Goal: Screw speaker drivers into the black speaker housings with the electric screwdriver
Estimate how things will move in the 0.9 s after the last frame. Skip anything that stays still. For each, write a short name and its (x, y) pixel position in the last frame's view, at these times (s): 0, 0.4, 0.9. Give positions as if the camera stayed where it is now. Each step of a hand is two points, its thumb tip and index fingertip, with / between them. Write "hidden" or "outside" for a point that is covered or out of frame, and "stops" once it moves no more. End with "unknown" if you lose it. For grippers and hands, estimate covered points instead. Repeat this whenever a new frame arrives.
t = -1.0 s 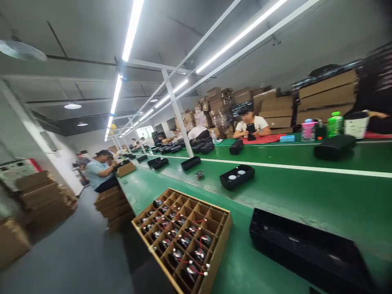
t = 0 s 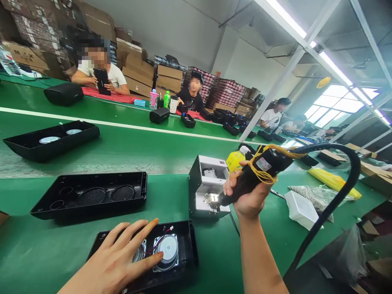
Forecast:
black electric screwdriver with yellow cord wrap: (256, 174) (281, 187) (201, 193)
black speaker housing with two drivers: (146, 256) (148, 257) (154, 252)
left hand: (128, 284)/(160, 258) (142, 259)/(152, 228) (171, 266)/(156, 233)
right hand: (274, 178)/(240, 167) (316, 194)/(258, 167) (227, 196)/(184, 172)

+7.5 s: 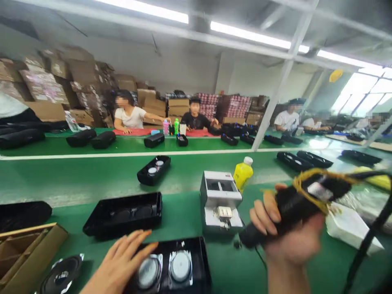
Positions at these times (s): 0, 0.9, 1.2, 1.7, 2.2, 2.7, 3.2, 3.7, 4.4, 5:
black electric screwdriver with yellow cord wrap: (294, 207) (251, 187) (249, 187) (262, 197) (201, 198) (198, 199) (191, 201) (186, 206) (178, 212) (271, 177)
right hand: (329, 211)/(277, 190) (259, 188)/(236, 180) (260, 191)/(235, 180) (290, 197)/(247, 174) (207, 204)/(187, 208) (205, 203)/(187, 211) (195, 204)/(182, 210) (189, 209)/(179, 215) (182, 233)/(170, 230) (281, 181)/(246, 171)

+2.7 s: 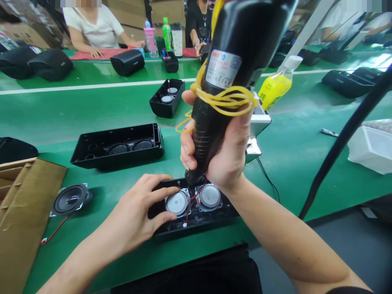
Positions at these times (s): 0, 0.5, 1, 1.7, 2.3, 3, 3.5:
black electric screwdriver with yellow cord wrap: (224, 86) (204, 101) (194, 110) (180, 125) hidden (362, 54) hidden
left hand: (176, 210)/(179, 193) (178, 211)/(180, 191) (177, 209)/(180, 192) (171, 206)/(179, 188) (158, 211)/(166, 191) unknown
right hand: (248, 82)/(195, 123) (218, 93)/(186, 126) (203, 105)/(182, 134) (191, 152)/(171, 155) unknown

